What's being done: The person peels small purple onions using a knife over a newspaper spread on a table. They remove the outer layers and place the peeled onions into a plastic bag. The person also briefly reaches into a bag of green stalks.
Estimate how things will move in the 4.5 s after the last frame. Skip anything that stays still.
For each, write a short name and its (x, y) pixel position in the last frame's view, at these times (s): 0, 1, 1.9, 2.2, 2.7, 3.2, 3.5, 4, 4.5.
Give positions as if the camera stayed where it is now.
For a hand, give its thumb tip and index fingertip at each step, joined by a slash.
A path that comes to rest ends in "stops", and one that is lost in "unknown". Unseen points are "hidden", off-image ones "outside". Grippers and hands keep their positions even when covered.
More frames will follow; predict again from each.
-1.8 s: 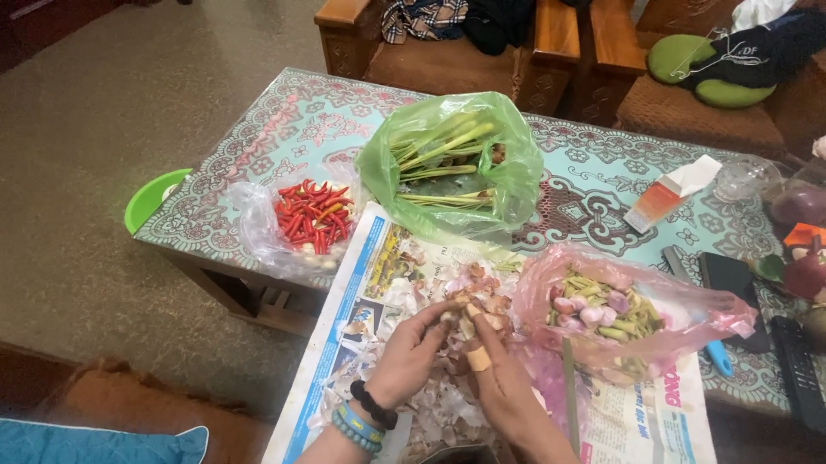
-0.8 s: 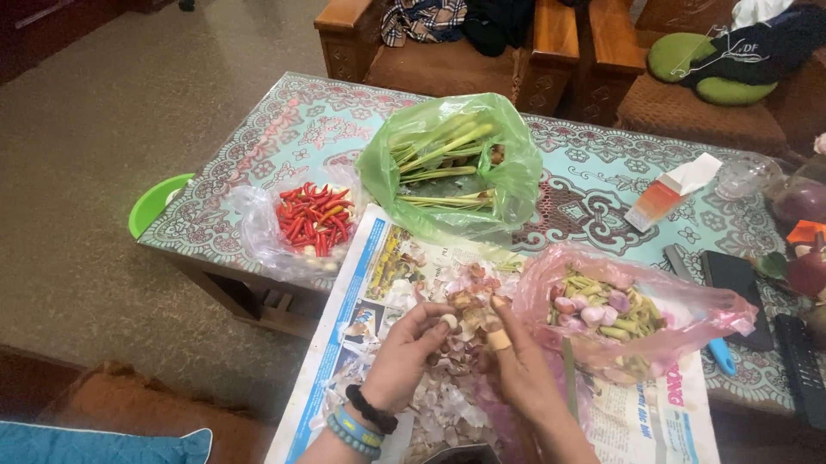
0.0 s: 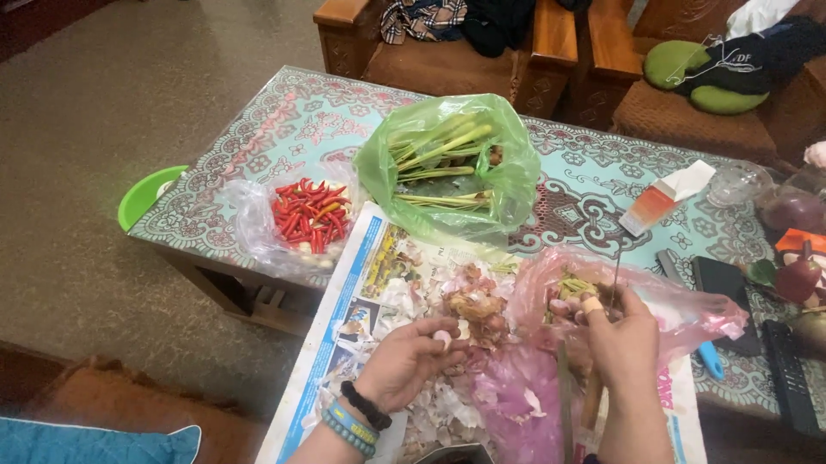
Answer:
wooden-handled knife: (604, 338) (462, 363) (490, 386) (497, 384) (539, 356) (608, 321) (551, 352) (471, 349) (486, 346)
small pale shallot: (441, 339) (438, 330) (438, 314) (434, 312) hidden hidden hidden hidden hidden
small pinkish shallot: hidden hidden hidden hidden hidden hidden (445, 293) (450, 313) (477, 330)
left hand: (447, 346)/(459, 327) (445, 340)/(440, 319) (433, 320)/(431, 304) (436, 318)/(427, 302) (477, 347)/(487, 322) (467, 295)/(469, 307) (457, 304)/(448, 284) (455, 324)/(457, 309) (478, 346)/(487, 332)
right hand: (586, 299)/(589, 291) (454, 356)/(460, 327) (482, 344)/(473, 322) (488, 328)/(473, 379) (504, 326)/(504, 323) (591, 306)/(600, 284) (536, 312)/(522, 306) (466, 350)/(469, 308) (480, 330)/(480, 329)

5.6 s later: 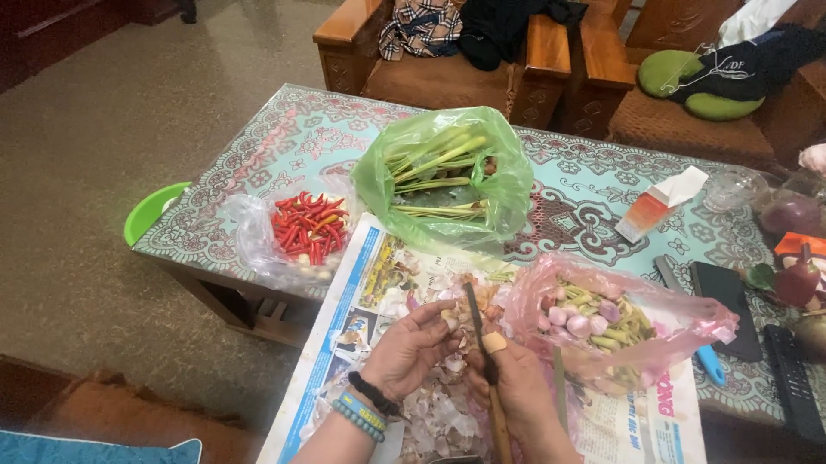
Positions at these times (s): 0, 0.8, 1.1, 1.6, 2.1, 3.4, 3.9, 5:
wooden-handled knife: (490, 376) (496, 384) (497, 374) (484, 381) (475, 380) (494, 404) (531, 385) (492, 368)
left hand: (447, 328)/(454, 304) (454, 336)/(457, 323) (443, 330)/(446, 314) (442, 327)/(441, 313) (456, 332)/(452, 322) (569, 263)/(570, 257) (500, 339)/(498, 340) (474, 333)/(470, 310)
right hand: (485, 332)/(480, 353) (486, 333)/(477, 364) (489, 326)/(483, 353) (472, 346)/(460, 322) (460, 347)/(454, 319) (480, 356)/(468, 368) (527, 343)/(507, 346) (486, 360)/(489, 321)

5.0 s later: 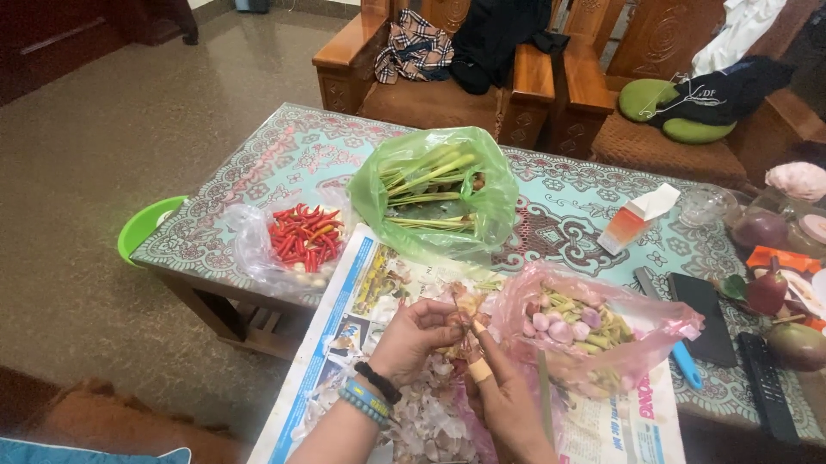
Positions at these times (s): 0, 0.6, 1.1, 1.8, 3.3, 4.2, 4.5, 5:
wooden-handled knife: (478, 366) (494, 371) (495, 371) (492, 361) (495, 370) (474, 362) (465, 352) (487, 363)
small purple shallot: (458, 321) (476, 341) (478, 343) (474, 333) (462, 330) (459, 332) stops
left hand: (461, 334)/(457, 312) (482, 355)/(475, 335) (484, 351)/(486, 342) (467, 339)/(469, 319) (457, 334)/(461, 317) (452, 330)/(449, 318) (454, 336)/(452, 320) (449, 325)/(453, 314)
right hand: (472, 358)/(475, 323) (493, 342)/(485, 343) (493, 340)/(489, 346) (488, 334)/(489, 344) (488, 337)/(481, 354) (463, 351)/(464, 324) (457, 352)/(469, 324) (481, 349)/(473, 326)

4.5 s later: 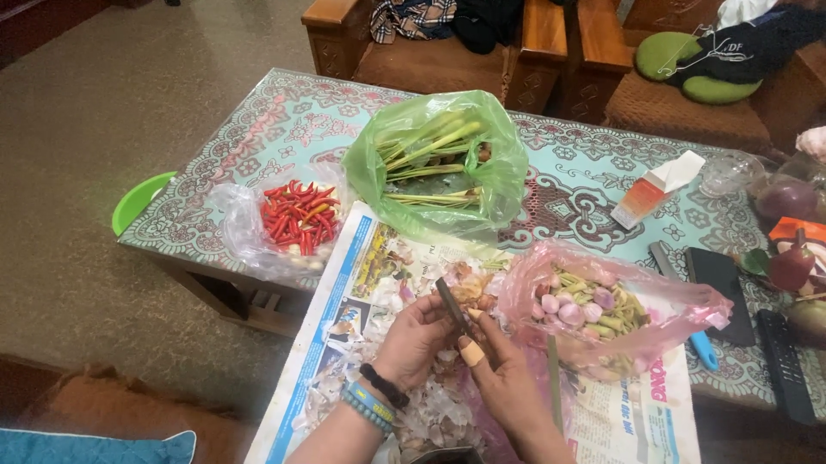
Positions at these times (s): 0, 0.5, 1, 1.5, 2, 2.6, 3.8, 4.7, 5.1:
wooden-handled knife: (470, 340) (493, 352) (487, 359) (495, 356) (489, 364) (500, 355) (536, 352) (489, 344) (498, 354)
small purple shallot: (456, 318) (457, 315) (462, 321) (468, 315) (464, 308) (445, 294) hidden hidden hidden
left hand: (458, 322)/(456, 305) (453, 312)/(457, 299) (459, 319)/(459, 304) (467, 324)/(467, 303) (475, 321)/(474, 301) (441, 299)/(439, 284) (476, 299)/(490, 302) (473, 308)/(471, 296) (487, 322)/(485, 311)
right hand: (462, 342)/(475, 310) (487, 338)/(479, 312) (480, 331)/(475, 356) (494, 322)/(473, 329) (485, 316)/(480, 352) (496, 327)/(490, 356) (524, 326)/(520, 312) (486, 329)/(485, 302) (494, 319)/(486, 316)

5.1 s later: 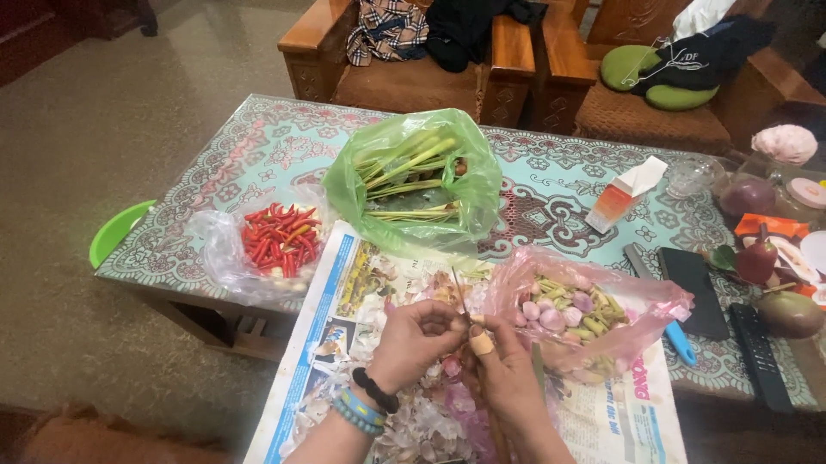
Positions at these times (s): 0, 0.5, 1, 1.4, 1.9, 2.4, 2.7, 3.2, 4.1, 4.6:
wooden-handled knife: (480, 363) (486, 363) (494, 356) (476, 365) (472, 365) (491, 362) (496, 362) (473, 373) (478, 369) (506, 396)
small whitish shallot: (461, 325) (464, 324) (453, 323) (446, 317) (453, 326) (455, 329) (447, 324) (442, 326) hidden hidden
left hand: (467, 332)/(465, 322) (463, 328)/(466, 311) (453, 332)/(454, 310) (449, 325)/(444, 307) (455, 329)/(454, 316) (452, 330)/(456, 318) (447, 331)/(452, 313) (441, 328)/(439, 318) (429, 318)/(431, 303) (577, 306)/(587, 286)
right hand: (474, 329)/(467, 327) (481, 337)/(476, 330) (495, 327)/(486, 320) (468, 352)/(466, 309) (464, 344)/(458, 327) (493, 330)/(472, 326) (489, 330)/(486, 333) (467, 345)/(457, 320) (474, 340)/(469, 318) (504, 339)/(488, 361)

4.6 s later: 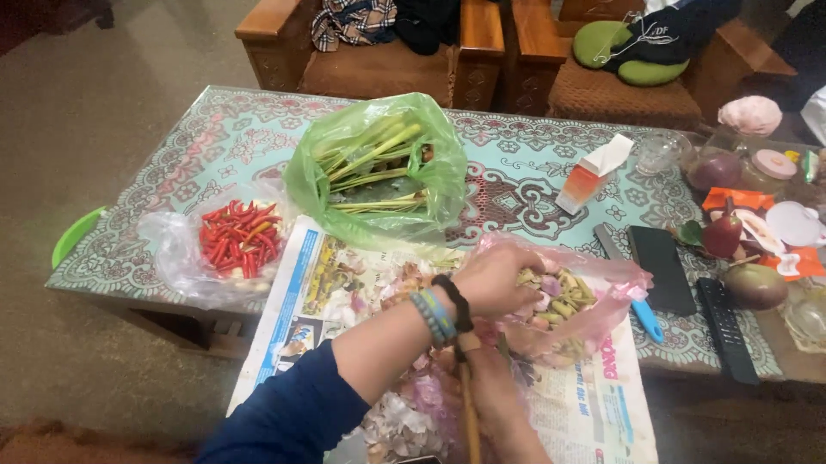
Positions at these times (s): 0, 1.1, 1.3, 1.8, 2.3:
wooden-handled knife: (466, 389) (480, 362) (472, 359) (463, 352) (457, 366)
pile of shallot skins: (408, 286) (408, 286) (406, 308) (390, 318) (376, 327)
left hand: (532, 295)/(543, 272) (394, 324)/(400, 320) (402, 305)/(397, 268) (384, 295)/(399, 275) (386, 383)/(393, 398)
right hand: (463, 331)/(448, 355) (458, 340)/(458, 324) (453, 345)/(454, 324) (441, 342)/(454, 326) (449, 371)/(433, 341)

